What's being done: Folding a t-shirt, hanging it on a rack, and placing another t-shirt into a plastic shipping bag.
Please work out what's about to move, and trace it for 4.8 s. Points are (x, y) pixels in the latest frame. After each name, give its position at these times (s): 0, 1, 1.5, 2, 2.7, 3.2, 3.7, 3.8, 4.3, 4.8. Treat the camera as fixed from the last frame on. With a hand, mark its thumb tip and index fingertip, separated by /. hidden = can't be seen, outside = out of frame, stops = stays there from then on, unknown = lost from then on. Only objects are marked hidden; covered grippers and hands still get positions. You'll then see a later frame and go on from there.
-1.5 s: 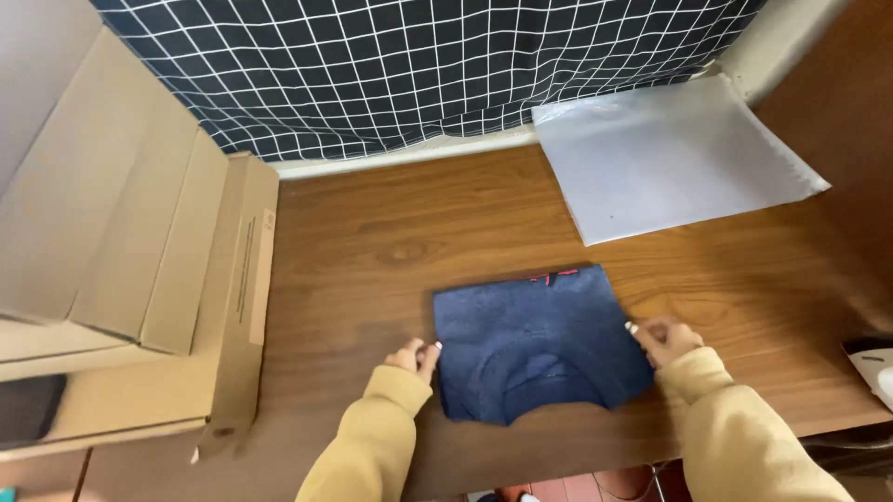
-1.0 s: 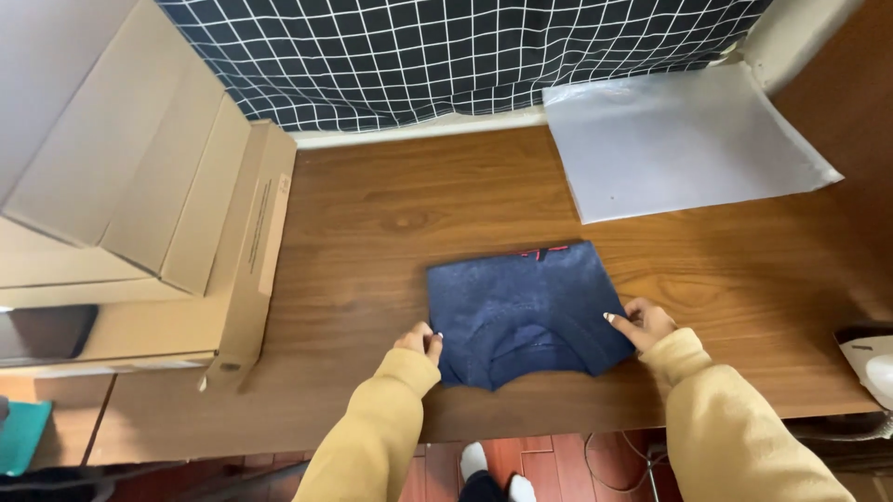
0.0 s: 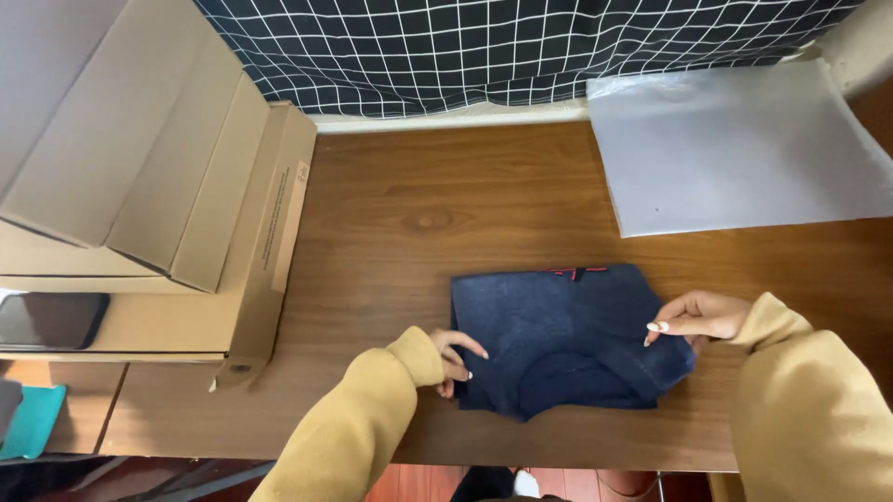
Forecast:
navy blue t-shirt: (564, 339) (549, 322) (539, 281) (539, 284) (512, 220) (515, 218) (519, 221) (521, 227) (526, 278) (531, 307)
left hand: (468, 376)/(484, 358) (459, 250)/(449, 229) (444, 270)/(446, 261) (471, 353)/(448, 332) (443, 272)/(428, 274) (448, 247)/(444, 268) (463, 261)/(459, 260) (462, 280)/(462, 280) (471, 412)/(470, 407) outside/(477, 500)
right hand: (658, 327)/(646, 346) (644, 227)/(632, 239) (650, 228)/(637, 219) (609, 346)/(640, 322) (573, 259)/(606, 259) (588, 233)/(595, 242) (592, 254)/(595, 255) (608, 269)/(608, 265) (642, 403)/(638, 405) (655, 492)/(640, 498)

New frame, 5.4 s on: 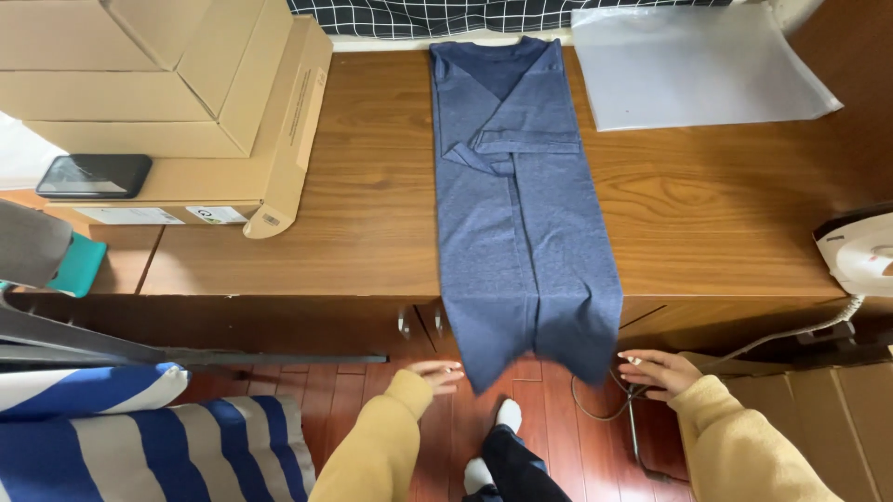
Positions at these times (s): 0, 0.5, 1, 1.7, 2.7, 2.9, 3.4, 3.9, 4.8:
navy blue t-shirt: (519, 202) (519, 202) (519, 202) (508, 184) (502, 173) (505, 168) (542, 193) (532, 182) (541, 148)
left hand: (453, 370)/(459, 360) (443, 238)/(448, 221) (466, 159)/(458, 138) (459, 180)/(459, 181) (521, 130)/(515, 132) (530, 114)/(534, 98) (529, 125)/(528, 105) (562, 97)/(560, 77) (578, 69)/(577, 41)
right hand: (631, 360)/(624, 353) (625, 253)/(611, 248) (549, 160)/(539, 157) (499, 157)/(495, 137) (530, 128)/(536, 114) (553, 126)/(557, 113) (730, 140)/(727, 147) (698, 130)/(699, 134) (631, 126)/(629, 135)

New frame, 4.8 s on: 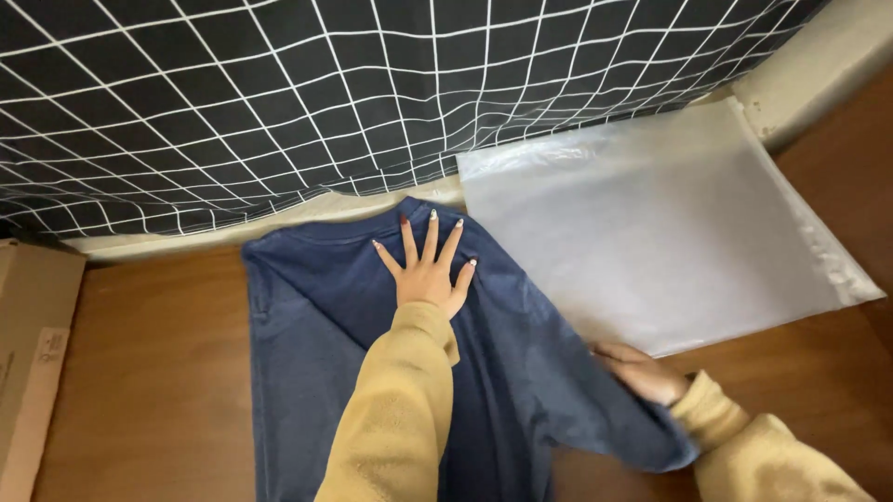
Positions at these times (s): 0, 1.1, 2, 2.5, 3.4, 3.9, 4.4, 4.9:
navy blue t-shirt: (440, 363) (445, 367) (409, 447) (423, 462) (457, 432) (458, 433) (451, 410) (451, 410)
left hand: (469, 266)/(461, 223) (483, 267)/(453, 221) outside/(477, 470) outside outside outside outside outside
right hand: (565, 350)/(565, 337) (683, 265)/(721, 244) outside outside outside outside outside outside

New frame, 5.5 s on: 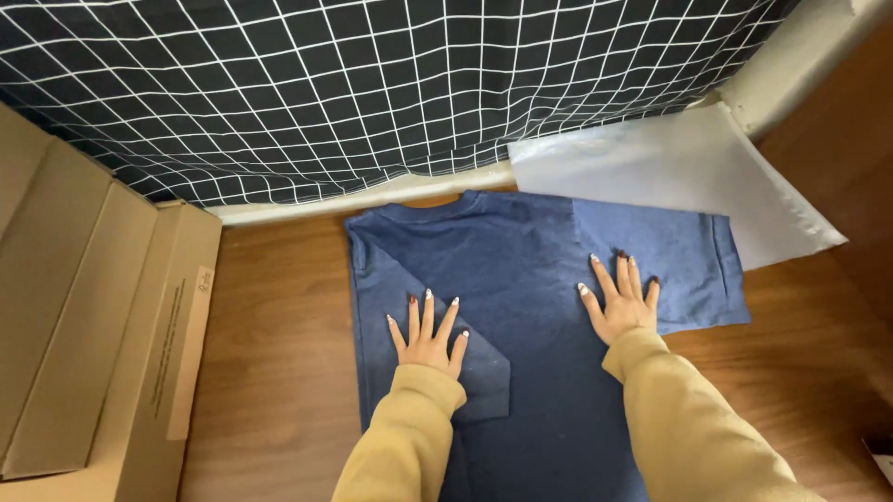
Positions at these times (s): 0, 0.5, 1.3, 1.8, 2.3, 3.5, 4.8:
left hand: (464, 333)/(457, 300) (400, 369)/(364, 357) (392, 402)/(360, 407) (346, 356)/(334, 349) (254, 346)/(219, 334) (294, 388)/(278, 378) outside
right hand: (584, 287)/(592, 259) (579, 288)/(591, 255) (488, 337)/(484, 309) (493, 332)/(487, 310) (491, 335)/(486, 307) (559, 320)/(576, 281) (603, 490)/(604, 442)

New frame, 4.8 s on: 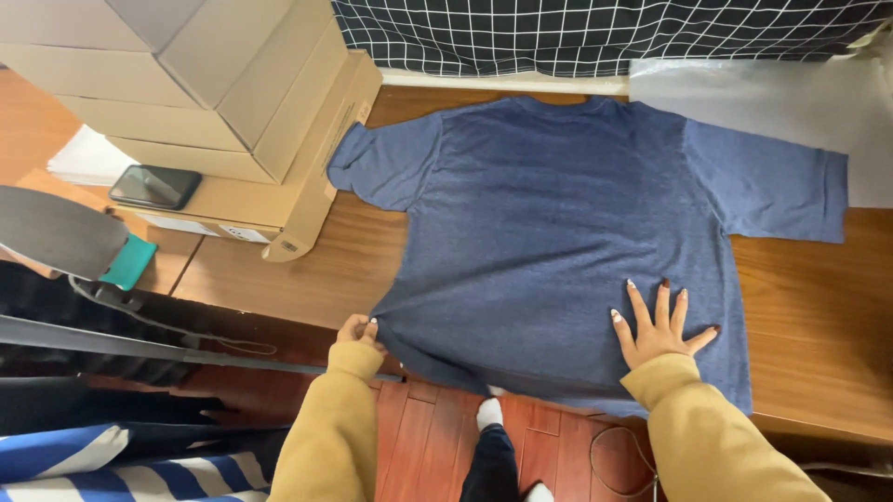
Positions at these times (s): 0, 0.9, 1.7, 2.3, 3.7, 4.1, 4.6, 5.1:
navy blue t-shirt: (558, 251) (555, 256) (555, 256) (555, 256) (555, 256) (555, 256) (557, 239) (554, 216)
left hand: (375, 324)/(376, 323) (499, 318)/(493, 284) (439, 318)/(415, 285) (510, 269)/(510, 233) (498, 161)/(500, 138) (498, 132)/(502, 114) (509, 133)/(492, 119) (488, 86)/(467, 105)
right hand: (617, 314)/(631, 286) (560, 334)/(559, 301) (695, 352)/(702, 309) (607, 269)/(604, 240) (613, 180)/(621, 155) (624, 134)/(633, 117) (627, 141)/(641, 135) (661, 99)/(680, 71)

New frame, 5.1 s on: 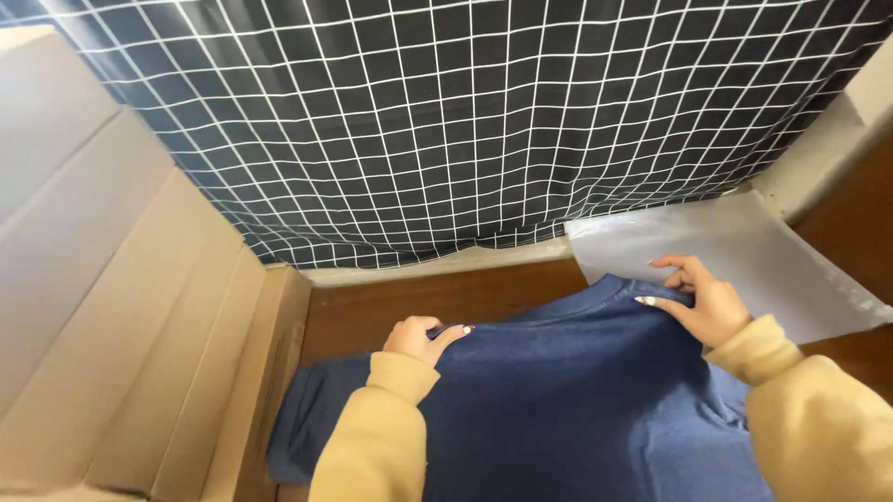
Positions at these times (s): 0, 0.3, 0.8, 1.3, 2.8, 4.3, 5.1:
navy blue t-shirt: (558, 418) (579, 439) outside outside outside hidden hidden
left hand: (467, 328)/(444, 346) (446, 377)/(417, 416) outside outside unknown
right hand: (651, 303)/(657, 271) (695, 326)/(696, 336) (784, 431)/(784, 437) outside unknown

